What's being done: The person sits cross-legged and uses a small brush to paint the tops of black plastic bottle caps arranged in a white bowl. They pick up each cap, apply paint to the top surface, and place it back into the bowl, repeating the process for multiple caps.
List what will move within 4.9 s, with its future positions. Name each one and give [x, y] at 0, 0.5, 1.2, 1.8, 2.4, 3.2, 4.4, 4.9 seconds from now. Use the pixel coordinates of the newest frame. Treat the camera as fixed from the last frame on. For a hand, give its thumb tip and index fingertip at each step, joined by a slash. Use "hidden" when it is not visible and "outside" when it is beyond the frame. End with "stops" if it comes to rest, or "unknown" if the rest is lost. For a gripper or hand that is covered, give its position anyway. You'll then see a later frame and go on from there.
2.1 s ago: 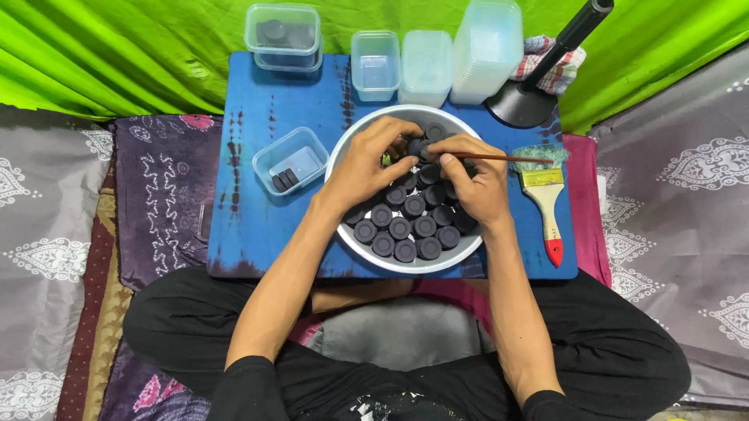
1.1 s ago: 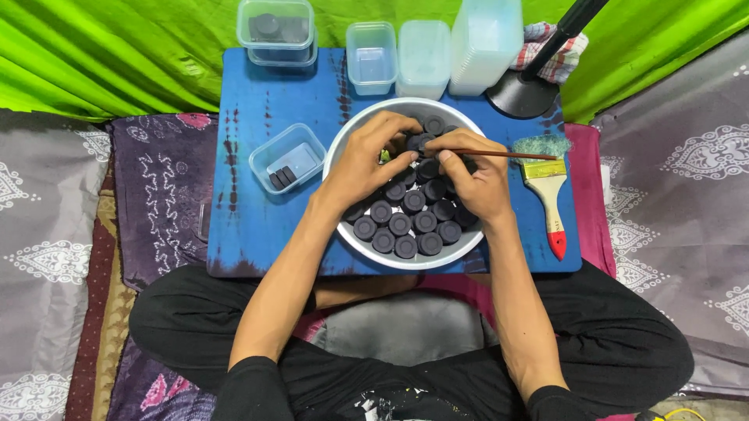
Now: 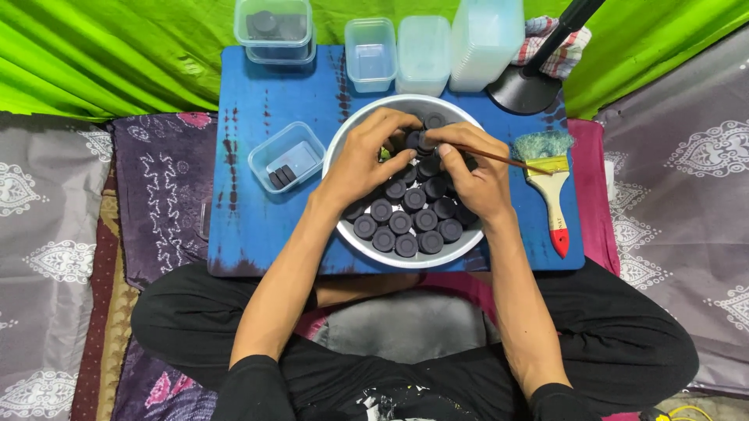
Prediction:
right hand: [440, 141]/[426, 136] [441, 141]/[427, 141] [441, 146]/[427, 148] [442, 145]/[427, 143] [443, 143]/[428, 139] [443, 143]/[430, 142] [445, 142]/[430, 136] [439, 149]/[426, 151]

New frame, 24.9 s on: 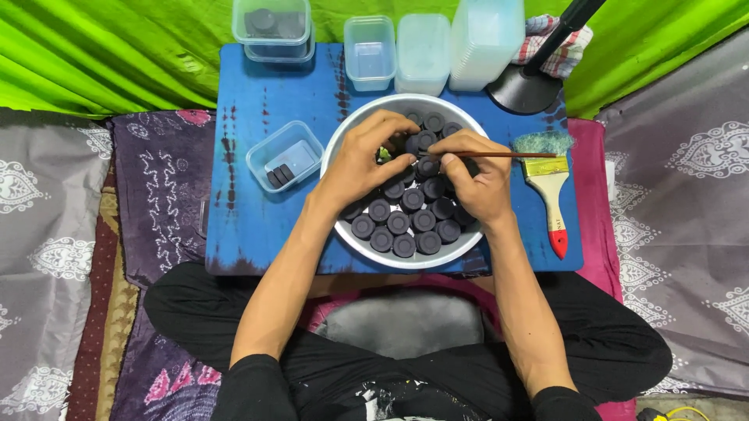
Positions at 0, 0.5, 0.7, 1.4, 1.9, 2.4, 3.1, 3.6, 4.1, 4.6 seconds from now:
thin brown paintbrush: [489, 154] [491, 152] [492, 153] [487, 151] [498, 146] stops
right hand: [442, 148]/[429, 151] [445, 147]/[429, 147] [444, 146]/[430, 147] [447, 142]/[432, 141] [457, 136]/[440, 136] [450, 141]/[437, 136] [455, 141]/[439, 140] [454, 143]/[439, 144] stops

